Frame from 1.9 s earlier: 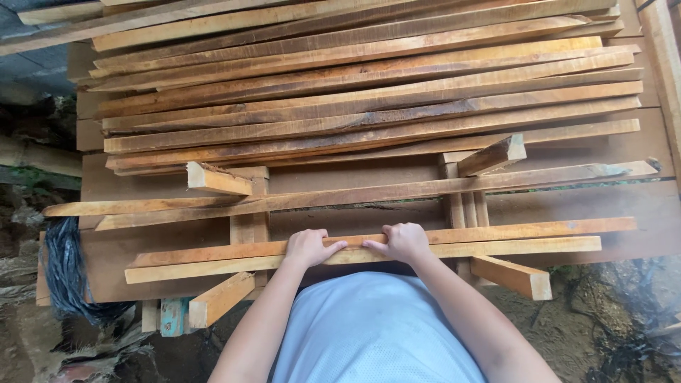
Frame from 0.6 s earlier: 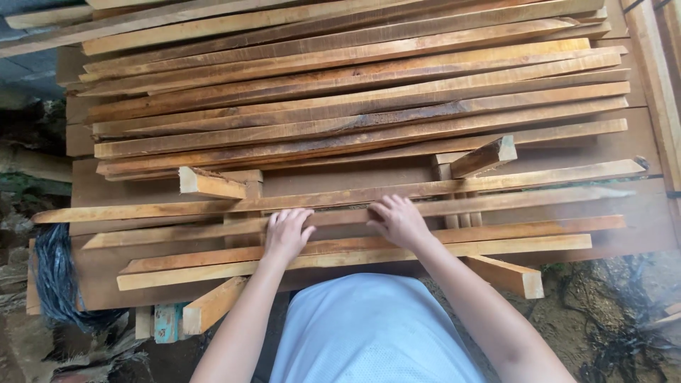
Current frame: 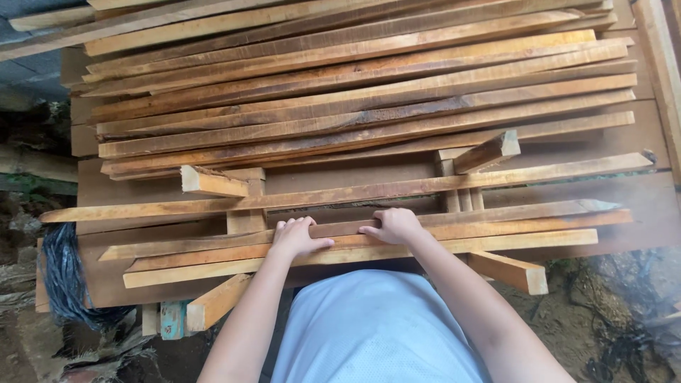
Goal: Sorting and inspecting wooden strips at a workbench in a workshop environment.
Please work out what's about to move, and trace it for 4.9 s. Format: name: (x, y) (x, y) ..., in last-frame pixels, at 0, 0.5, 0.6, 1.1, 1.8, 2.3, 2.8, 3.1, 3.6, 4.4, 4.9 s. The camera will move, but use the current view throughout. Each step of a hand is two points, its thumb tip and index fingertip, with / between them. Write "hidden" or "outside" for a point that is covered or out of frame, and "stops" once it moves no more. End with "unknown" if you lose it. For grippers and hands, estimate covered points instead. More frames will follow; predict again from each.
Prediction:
long tan wooden strip with tapered ends: (349, 194) (349, 194) (349, 194) (349, 194) (340, 188) (342, 207) (343, 210) (354, 215) (369, 256) (360, 251) (356, 250)
left hand: (331, 241)/(314, 229) (329, 250)/(314, 221) (329, 249)/(315, 227) (333, 257)/(315, 225) (340, 274)/(329, 227) (334, 270)/(330, 228) (338, 272)/(329, 227) (330, 237)/(316, 209) (332, 271)/(330, 252) (330, 266)/(327, 225) (333, 268)/(328, 229)
right hand: (363, 231)/(377, 224) (364, 235)/(371, 219) (364, 235)/(370, 216) (358, 232)/(378, 225) (357, 210)/(365, 206) (348, 220)/(364, 216) (343, 221)/(363, 215) (352, 229)/(366, 215) (380, 266)/(379, 245) (383, 261)/(371, 222) (375, 267)/(369, 233)

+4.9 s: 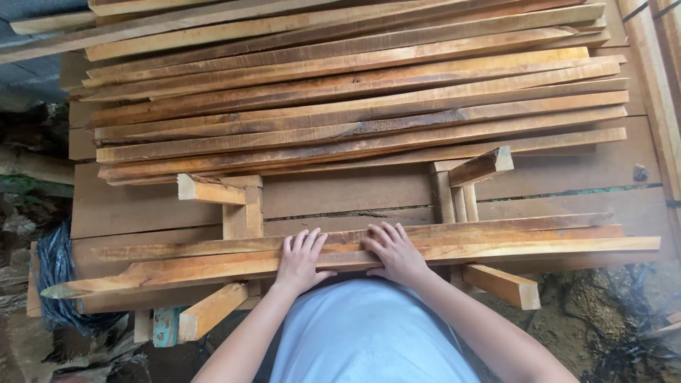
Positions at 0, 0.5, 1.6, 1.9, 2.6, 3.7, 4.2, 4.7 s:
long tan wooden strip with tapered ends: (351, 260) (345, 215) (352, 202) (352, 202) (352, 202) (352, 202) (352, 224) (354, 263)
orange-brown wooden strip with pointed ends: (330, 64) (330, 64) (337, 56) (340, 62) (360, 198) (355, 224) (351, 222) (348, 221)
left hand: (329, 275)/(324, 236) (324, 223)/(324, 211) (303, 95)/(293, 73) (296, 94)/(289, 76) (318, 207)/(299, 209) (318, 218)/(318, 216) (315, 233)/(312, 217) (321, 251)/(314, 245)
right hand: (370, 275)/(364, 241) (369, 221)/(368, 206) (378, 78)/(386, 52) (383, 81)/(390, 62) (416, 197)/(432, 188) (390, 207)/(394, 202) (383, 228)/(389, 211) (376, 252)/(385, 242)

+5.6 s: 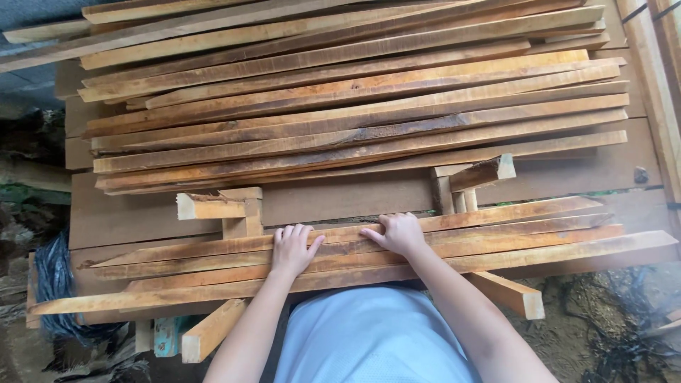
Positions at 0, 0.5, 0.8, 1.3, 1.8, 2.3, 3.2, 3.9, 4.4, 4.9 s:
long tan wooden strip with tapered ends: (354, 277) (354, 277) (353, 275) (351, 218) (346, 213) stops
left hand: (321, 239)/(311, 231) (322, 243)/(310, 228) (321, 294)/(314, 269) (312, 228)/(311, 212) (340, 292)/(329, 240) (330, 244)/(313, 220) (324, 208)/(317, 209) (331, 133)/(313, 116) (319, 141)/(313, 131) (307, 158)/(306, 135)
right hand: (366, 233)/(383, 228) (367, 246)/(373, 221) (392, 280)/(389, 260) (388, 225)/(387, 206) (371, 251)/(379, 220) (374, 233)/(377, 222) (374, 194)/(381, 194) (357, 126)/(370, 105) (387, 126)/(392, 113) (394, 147)/(397, 117)

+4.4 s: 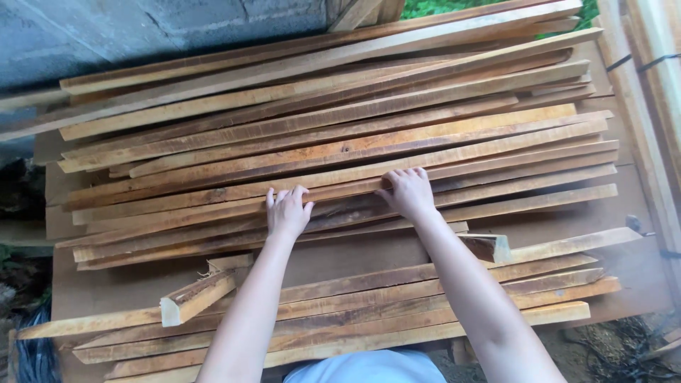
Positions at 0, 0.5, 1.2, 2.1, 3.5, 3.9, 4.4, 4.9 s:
thin brown wooden strip with a bark-edged tip: (346, 189) (351, 219) (361, 329) (361, 341) stops
left hand: (311, 206)/(304, 196) (299, 240)/(296, 216) (332, 343)/(327, 320) (330, 357)/(324, 336) (331, 352)/(328, 335) (337, 352)/(331, 335) (338, 351)/(336, 332) (341, 357)/(336, 336)
right hand: (380, 193)/(385, 180) (389, 231)/(391, 204) (403, 335)/(402, 311) (390, 351)/(391, 331) (390, 349)/(389, 332) (389, 347)/(387, 330) (390, 349)/(387, 330) (389, 347)/(389, 323)

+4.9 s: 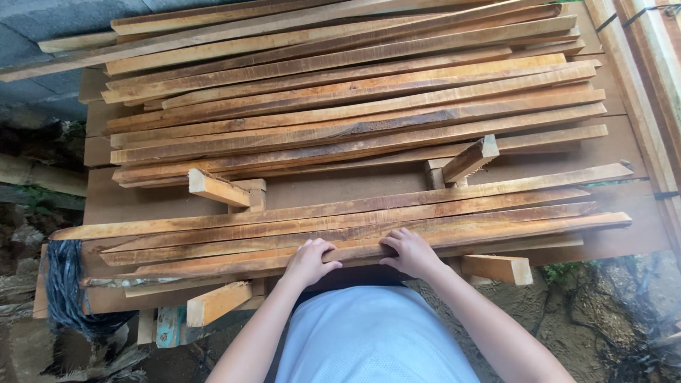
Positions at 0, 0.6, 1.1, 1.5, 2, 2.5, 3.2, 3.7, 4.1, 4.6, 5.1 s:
thin brown wooden strip with a bark-edged tip: (356, 251) (357, 261) (354, 214) (363, 203) stops
extra-long pale wooden strip: (293, 19) (293, 19) (293, 19) (293, 19) (313, 13) (328, 37) (375, 203) (360, 230) (356, 247) (358, 256) (363, 252)
left hand: (338, 268)/(334, 252) (337, 274)/(334, 258) (338, 230)/(336, 211) (342, 165)/(338, 166) (294, 39)/(280, 25) (303, 65)/(293, 58) (357, 221)/(343, 209) (348, 241)/(342, 227) (345, 260)/(339, 244) (342, 269)/(341, 251) (343, 257)/(339, 245)
right hand: (383, 264)/(384, 243) (384, 268)/(382, 249) (381, 224)/(381, 203) (368, 157)/(367, 151) (360, 33)/(360, 6) (377, 45)/(386, 27) (406, 208)/(411, 191) (382, 237)/(387, 220) (381, 251)/(386, 235) (386, 261)/(387, 244) (387, 254)/(392, 242)

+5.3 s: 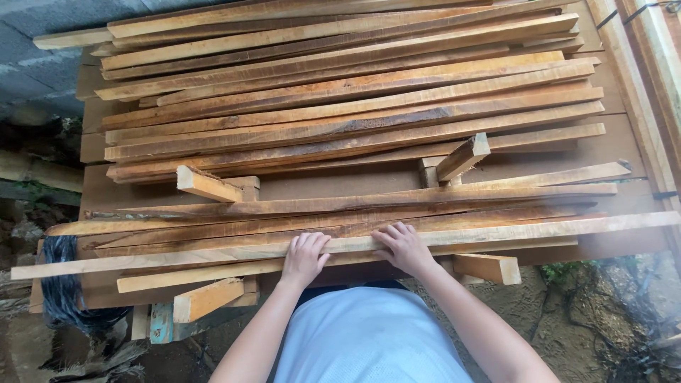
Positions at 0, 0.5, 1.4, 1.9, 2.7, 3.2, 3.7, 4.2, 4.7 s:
extra-long pale wooden strip: (351, 245) (347, 254) (333, 255) (341, 256) (336, 252) (344, 248) hidden hidden hidden
reddish-brown wooden strip with a pale edge: (298, 3) (298, 3) (298, 3) (298, 3) (298, 3) (298, 3) outside outside outside
left hand: (328, 256)/(328, 237) (329, 267)/(326, 250) (331, 267)/(326, 252) (338, 270)/(335, 249) (350, 260)/(338, 249) (340, 147)/(340, 147) (286, 27)/(270, 10) (276, 21)/(262, 17) (265, 35)/(268, 20)
right hand: (374, 252)/(374, 234) (377, 261)/(375, 243) (371, 263)/(372, 244) (363, 259)/(371, 246) (354, 254)/(370, 242) (351, 118)/(359, 122) (378, 19)/outside (387, 16)/outside (408, 14)/outside

